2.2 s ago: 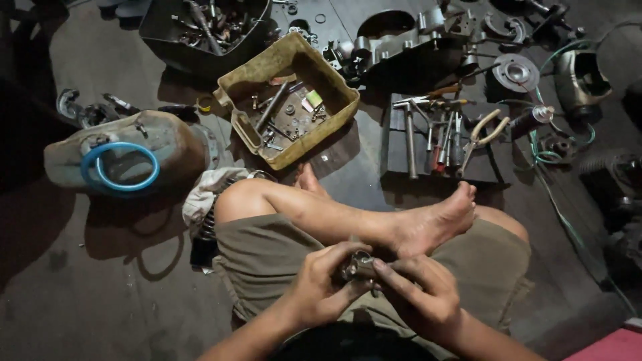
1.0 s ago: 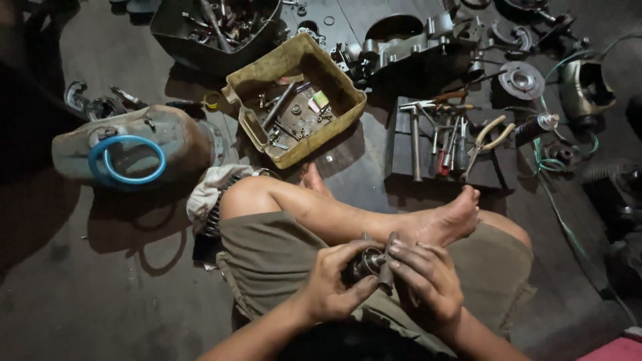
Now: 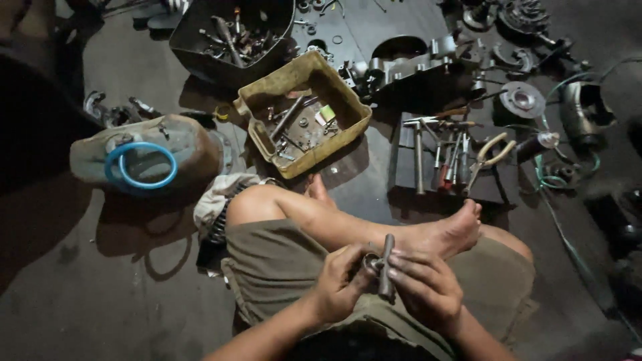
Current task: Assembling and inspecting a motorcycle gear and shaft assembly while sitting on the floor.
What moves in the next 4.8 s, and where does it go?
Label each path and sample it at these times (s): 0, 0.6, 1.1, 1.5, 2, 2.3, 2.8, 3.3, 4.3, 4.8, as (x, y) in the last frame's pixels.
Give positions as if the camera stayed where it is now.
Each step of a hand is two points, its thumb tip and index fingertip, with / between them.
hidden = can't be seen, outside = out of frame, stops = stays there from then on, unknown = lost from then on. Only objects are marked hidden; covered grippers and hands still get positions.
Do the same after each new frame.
toothed gear and shaft assembly: (372, 264) (367, 269) (370, 268) (368, 266) (372, 273) (372, 271) (376, 271) (374, 274) (337, 263) (354, 270)
gray metal rod: (386, 266) (381, 270) (387, 267) (383, 267) (384, 260) (385, 276) (389, 257) (388, 277) (353, 254) (368, 258)
left hand: (376, 272)/(381, 267) (369, 268)/(373, 267) (371, 272)/(378, 264) (371, 273)/(374, 268) (371, 284)/(378, 270) (374, 286)/(379, 268) (381, 286)/(382, 264) (381, 288)/(380, 265) (341, 277)/(349, 253) (358, 285)/(363, 265)
right hand: (393, 277)/(393, 270) (392, 279)/(387, 269) (387, 274)/(386, 265) (388, 281)/(383, 268) (392, 282)/(385, 269) (391, 291)/(384, 276) (396, 283)/(390, 269) (397, 284)/(391, 273) (362, 273)/(349, 259) (376, 277)/(369, 264)

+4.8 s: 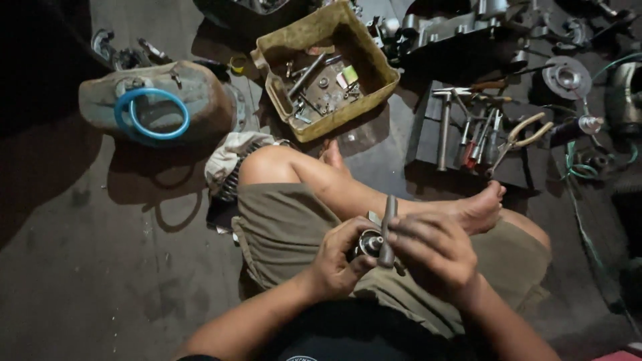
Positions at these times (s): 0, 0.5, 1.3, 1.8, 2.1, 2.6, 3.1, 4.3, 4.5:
toothed gear and shaft assembly: (372, 243) (380, 243) (386, 244) (381, 237) (383, 239) (392, 241) (388, 239) stops
gray metal rod: (388, 232) (398, 237) (403, 238) (396, 232) (400, 239) (406, 245) (404, 235) (408, 237) (399, 237)
left hand: (377, 258)/(382, 238) (386, 259)/(389, 235) (388, 265)/(397, 238) (384, 254)/(391, 232) (388, 254)/(395, 233) (399, 259)/(404, 242) (394, 257)/(398, 241) (390, 254)/(396, 234) (389, 257)/(396, 237)
right hand: (394, 251)/(389, 238) (401, 253)/(400, 240) (406, 256)/(403, 242) (401, 255)/(398, 238) (407, 264)/(403, 243) (411, 268)/(408, 251) (409, 261)/(406, 246) (405, 250)/(406, 236) (406, 255)/(402, 240)

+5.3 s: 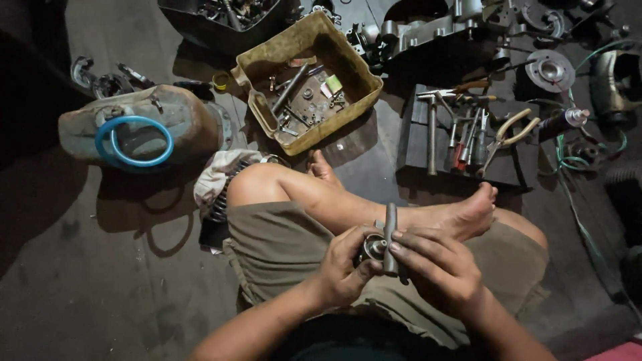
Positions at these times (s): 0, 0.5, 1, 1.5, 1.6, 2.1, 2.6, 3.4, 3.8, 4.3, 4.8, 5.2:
toothed gear and shaft assembly: (376, 247) (389, 247) (379, 255) (387, 249) (381, 245) (406, 163) (399, 181) (385, 267) (383, 264) (386, 264) (373, 253) (372, 249)
gray metal rod: (390, 240) (429, 268) (453, 276) (434, 250) (406, 246) (432, 160) (420, 179) (407, 266) (402, 265) (402, 273) (393, 249) (391, 248)
left hand: (383, 261)/(386, 239) (390, 271)/(398, 236) (379, 277)/(389, 239) (386, 275)/(397, 235) (388, 268)/(395, 229) (412, 191)/(415, 147) (410, 208)/(411, 170) (393, 293)/(396, 253) (389, 289)/(392, 256) (392, 288)/(395, 253) (383, 274)/(387, 237) (383, 268)/(386, 238)
right hand: (399, 260)/(395, 243) (438, 307)/(438, 281) (454, 307)/(453, 294) (439, 304)/(440, 286) (413, 272)/(409, 255) (436, 173)/(442, 173) (423, 193)/(429, 189) (411, 314)/(412, 283) (401, 319)/(404, 278) (399, 325)/(401, 271) (393, 306)/(390, 233) (391, 307)/(396, 243)

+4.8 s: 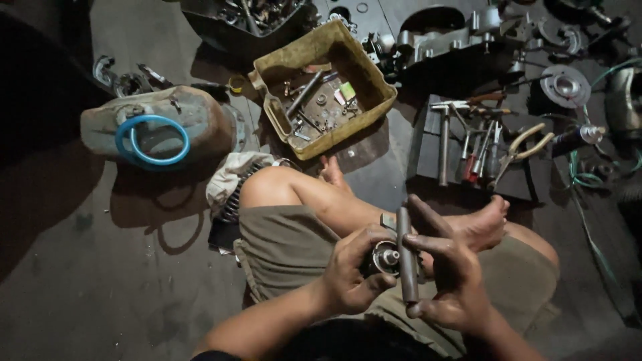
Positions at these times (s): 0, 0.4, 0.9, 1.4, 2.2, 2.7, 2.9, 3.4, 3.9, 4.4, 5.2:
toothed gear and shaft assembly: (387, 258) (387, 254) (390, 252) (389, 249) (388, 256) (389, 262) (391, 263) (400, 257) (411, 262) (428, 279) (396, 276)
gray metal rod: (406, 256) (404, 255) (424, 262) (414, 261) (408, 255) (407, 261) (409, 262) (419, 257) (432, 267) (457, 272) (417, 282)
left hand: (398, 278)/(401, 244) (397, 274)/(400, 244) (397, 272)/(399, 244) (397, 270)/(398, 235) (400, 280)/(400, 243) (399, 284)/(398, 248) (398, 285)/(400, 248) (412, 283)/(409, 250) (414, 278)/(416, 247) (430, 300)/(437, 267) (404, 301)/(405, 259)
right hand: (404, 312)/(404, 240) (402, 314)/(410, 250) (421, 320)/(422, 246) (412, 319)/(411, 241) (399, 308)/(404, 244) (396, 313)/(399, 250) (399, 305)/(402, 244) (412, 309)/(423, 256) (423, 314)/(430, 254) (437, 326)/(458, 267) (403, 325)/(413, 265)

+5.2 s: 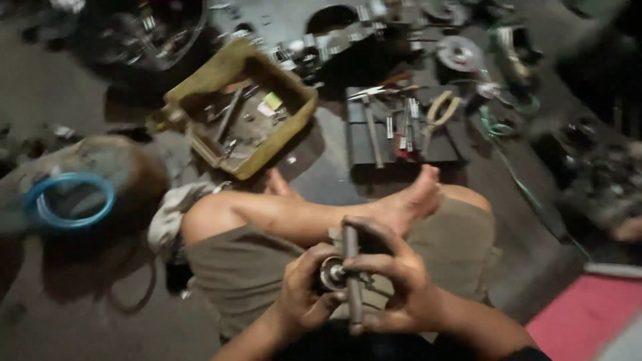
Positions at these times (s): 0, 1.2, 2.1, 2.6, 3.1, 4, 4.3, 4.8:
toothed gear and shaft assembly: (336, 273) (316, 268) (334, 260) (387, 260) (383, 266) (366, 261) (371, 266) (365, 267)
gray metal rod: (353, 274) (331, 268) (351, 261) (405, 251) (401, 260) (384, 264) (390, 243) (382, 266)
left hand: (347, 294)/(341, 253) (327, 289)/(324, 253) (348, 280)/(346, 247) (394, 283)/(396, 248) (389, 283)/(392, 251) (374, 282)/(377, 249) (377, 290)/(381, 255) (373, 285)/(374, 252)
right hand: (351, 317)/(345, 258) (339, 313)/(332, 261) (355, 308)/(349, 251) (386, 297)/(403, 250) (387, 297)/(400, 245) (374, 305)/(382, 256) (375, 297)/(386, 249) (374, 303)/(382, 251)

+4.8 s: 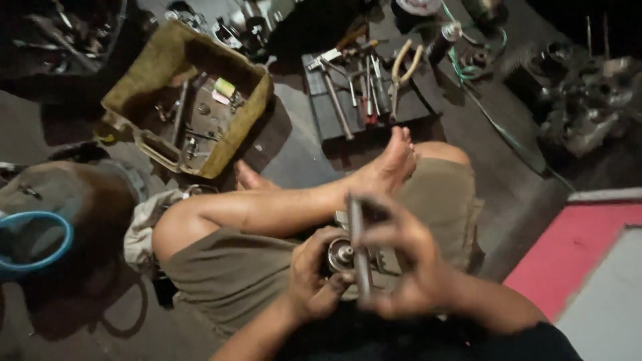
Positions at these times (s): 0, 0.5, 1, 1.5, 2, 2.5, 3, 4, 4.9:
toothed gear and shaft assembly: (343, 254) (324, 254) (293, 279) (270, 278) (285, 269) (276, 268) (275, 264) (278, 276) (333, 260)
gray metal rod: (359, 250) (344, 258) (314, 263) (295, 257) (302, 247) (297, 267) (294, 257) (305, 270) (350, 240)
left hand: (353, 271)/(350, 235) (338, 274)/(331, 236) (298, 303)/(305, 253) (270, 306)/(281, 253) (288, 289)/(293, 249) (268, 287)/(283, 240) (279, 286)/(285, 241) (285, 297)/(284, 249) (341, 282)/(343, 239)
right hand: (357, 288)/(356, 235) (341, 295)/(338, 235) (323, 319)/(304, 254) (309, 320)/(286, 257) (315, 305)/(295, 251) (306, 319)/(282, 247) (298, 313)/(283, 240) (319, 328)/(288, 253) (338, 301)/(341, 228)

